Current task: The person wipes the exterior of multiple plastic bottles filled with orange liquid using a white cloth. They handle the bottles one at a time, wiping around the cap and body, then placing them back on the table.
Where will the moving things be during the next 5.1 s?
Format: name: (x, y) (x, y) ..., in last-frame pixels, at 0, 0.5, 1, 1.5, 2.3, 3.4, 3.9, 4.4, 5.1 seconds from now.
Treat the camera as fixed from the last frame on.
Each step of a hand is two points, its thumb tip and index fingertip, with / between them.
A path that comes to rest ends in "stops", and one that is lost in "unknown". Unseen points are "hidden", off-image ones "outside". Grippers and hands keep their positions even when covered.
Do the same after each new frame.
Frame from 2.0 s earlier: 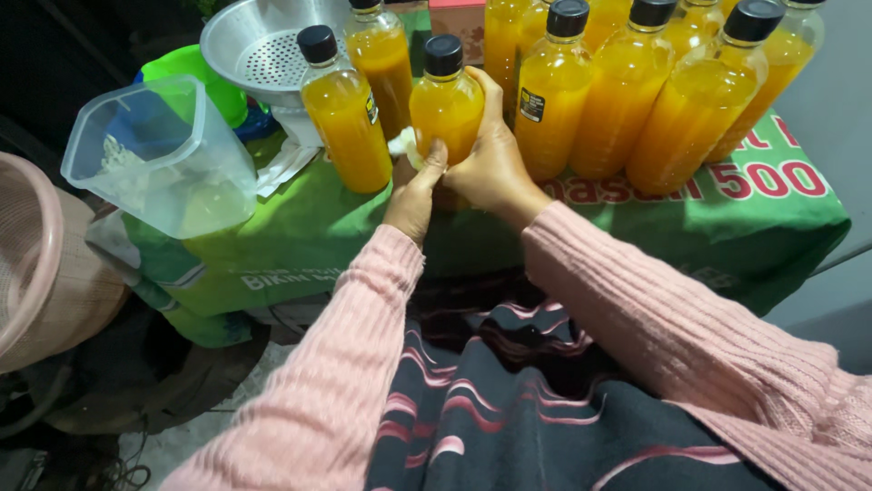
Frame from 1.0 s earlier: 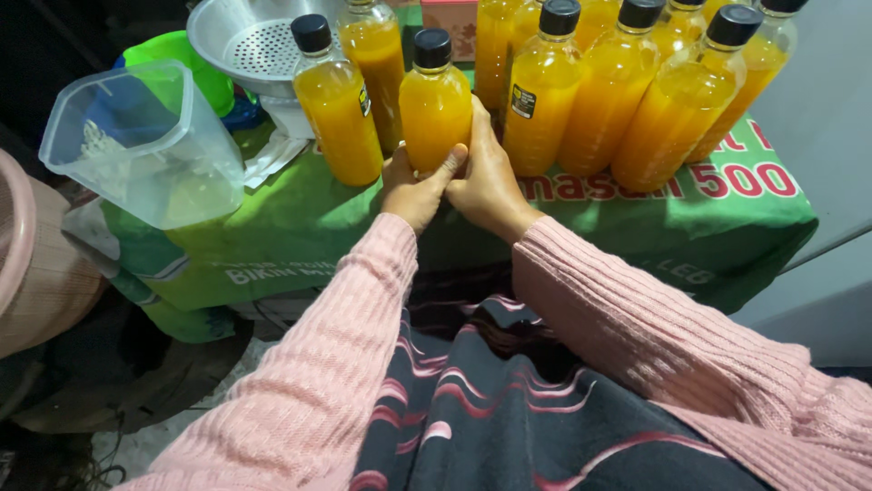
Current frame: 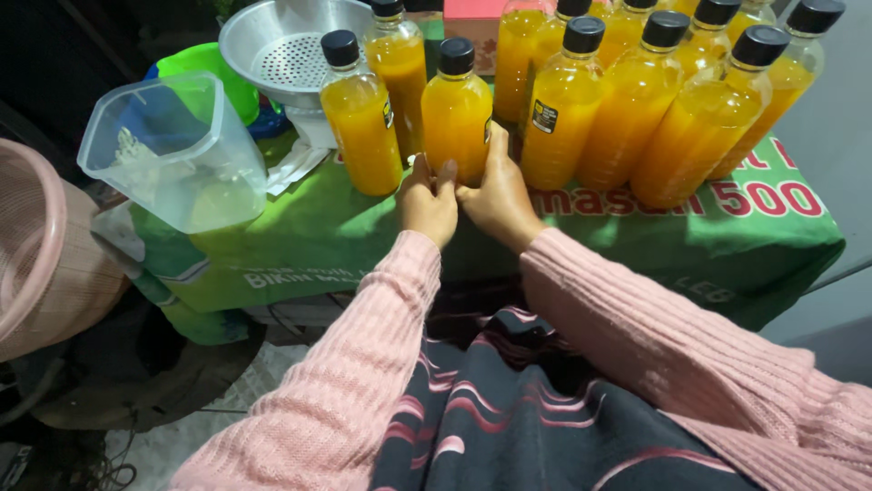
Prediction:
orange juice bottle with black cap: (456, 120) (458, 114) (478, 102) (480, 102) (471, 102) (444, 54) (448, 40) (436, 29) (436, 29)
orange juice bottle with black cap: (364, 124) (364, 124) (364, 124) (364, 124) (364, 124) (355, 112) (376, 108) (373, 99) (373, 99)
orange juice bottle with black cap: (516, 61) (516, 61) (516, 61) (516, 61) (516, 61) (516, 61) (516, 61) (516, 61) (459, 97)
crumpled stained tissue: (413, 164) (420, 165) (451, 184) (487, 207) (413, 169) (397, 205) (404, 204) (369, 172) (365, 130)
left hand: (453, 168)/(438, 161) (436, 166)/(428, 160) (412, 133)/(450, 150) (427, 131)/(445, 137) (437, 171)/(418, 159) (395, 172)/(353, 155) (410, 166)/(373, 142) (394, 166)/(356, 151) (385, 145)/(359, 115)
right hand: (449, 179)/(485, 113) (441, 150)/(488, 94) (462, 85)/(492, 65) (451, 98)/(487, 64) (444, 106)/(496, 74) (448, 112)/(474, 94) (446, 93)/(447, 73) (449, 68)/(442, 23) (461, 70)/(454, 26)

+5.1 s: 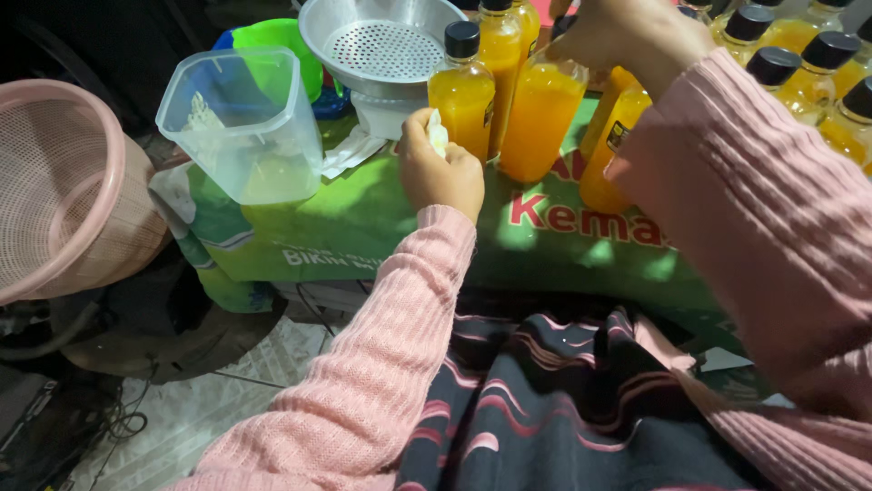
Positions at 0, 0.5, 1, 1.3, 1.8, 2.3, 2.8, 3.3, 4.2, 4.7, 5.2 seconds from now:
orange juice bottle with black cap: (542, 112) (555, 166) (555, 166) (555, 166) (561, 151) (552, 144) (559, 133) (554, 195) stops
crumpled stained tissue: (437, 132) (506, 67) (574, 139) (616, 154) (683, 77) (601, 144) (590, 177) (607, 227) stops
clean white tissue sheet: hidden hidden hidden hidden hidden hidden hidden outside (648, 5) outside outside
left hand: (451, 149)/(431, 115) (478, 55)/(477, 18) (491, 108)/(490, 83) (546, 138)/(562, 122) (543, 110)/(529, 73) (552, 113)/(527, 68) (533, 124)/(514, 79) (572, 11)/outside outside outside outside
right hand: (545, 84)/(545, 36) (583, 37)/(579, 35) (578, 140)/(575, 123) (580, 126)/(568, 106) (629, 59)/(636, 25) (573, 146)/(585, 111) (567, 178)/(573, 138) (584, 137)/(590, 107) (656, 3)/outside outside outside

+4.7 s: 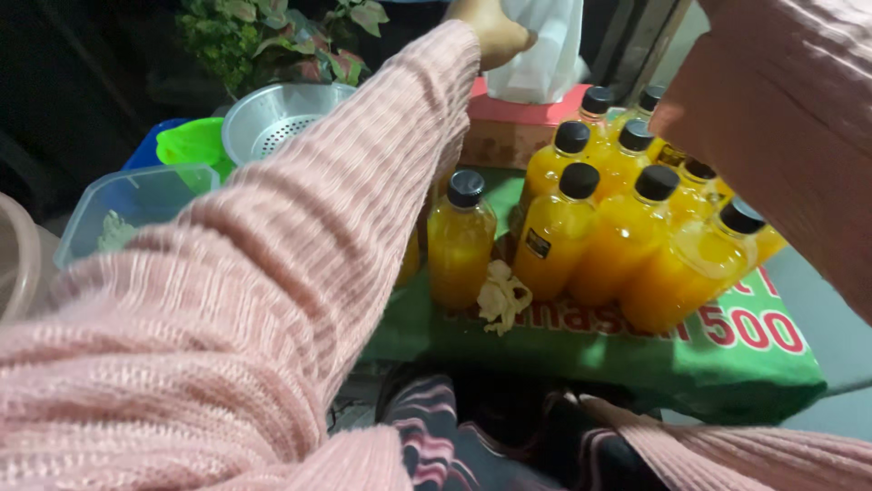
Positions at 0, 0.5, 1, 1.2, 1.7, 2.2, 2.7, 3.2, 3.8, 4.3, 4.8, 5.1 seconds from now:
orange juice bottle with black cap: (461, 248) (461, 248) (461, 248) (456, 209) (464, 196) (458, 200) (462, 219) (468, 217) (453, 223) (457, 218) (454, 224) (455, 228)
clean white tissue sheet: (537, 49) (561, 57) (522, 284) (508, 212) (478, 245) (465, 278) (488, 259) (472, 298) (478, 236) (461, 288) (482, 247) (475, 245)
left hand: (532, 39)/(505, 30) (505, 12)/outside (484, 175)/(472, 187) (454, 188)/(430, 154) (460, 197)/(450, 141) (486, 170)/(429, 146) (468, 176)/(473, 154) (470, 192)/(477, 156) (476, 164)/(456, 151) (475, 172)/(454, 158) (467, 161)/(433, 145) (467, 158)/(455, 140)
right hand: (583, 43)/(582, 39) (601, 41)/(584, 21) (523, 239)/(507, 187) (537, 169)/(527, 141) (487, 189)/(488, 172) (442, 242)/(470, 195) (463, 178)/(487, 128) (451, 244)/(469, 215) (479, 176)/(481, 144) (455, 225)/(461, 212) (465, 219)/(476, 177) (463, 159)/(458, 145)

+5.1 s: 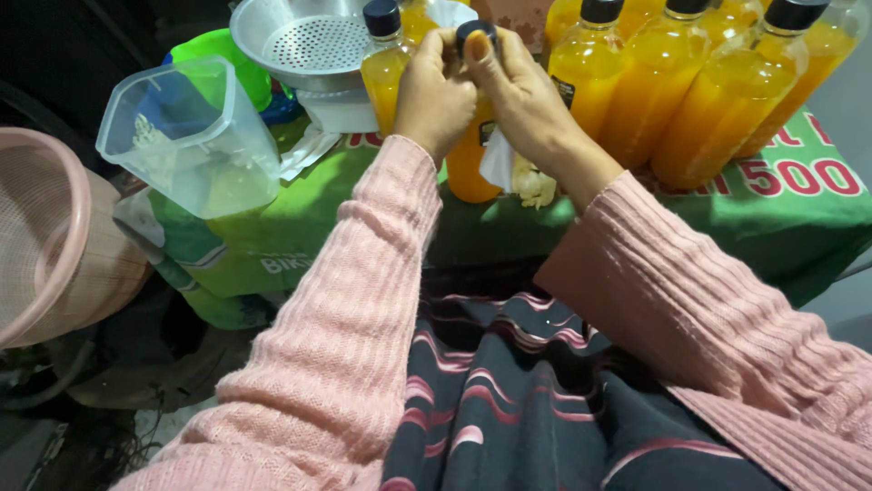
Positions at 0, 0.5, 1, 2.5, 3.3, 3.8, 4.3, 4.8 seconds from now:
orange juice bottle with black cap: (473, 139) (485, 130) (486, 132) (471, 139) (477, 127) (467, 138) (482, 124) (473, 128)
clean white tissue sheet: (496, 153) (485, 200) (525, 118) (488, 133) (482, 199) (485, 127) (478, 195) (493, 167)
left hand: (483, 59)/(469, 37) (491, 48)/(470, 37) (500, 50)/(471, 22) (483, 28)/(465, 24) (491, 34)/(458, 10) (481, 24)/(477, 14) (482, 27)/(477, 18) (481, 52)/(464, 21)
right hand: (480, 47)/(472, 42) (517, 115)/(496, 166) (574, 36)/(513, 44) (505, 23)/(485, 19) (505, 108)/(496, 172) (507, 10)/(478, 32) (516, 105)/(508, 146) (513, 97)/(501, 96)

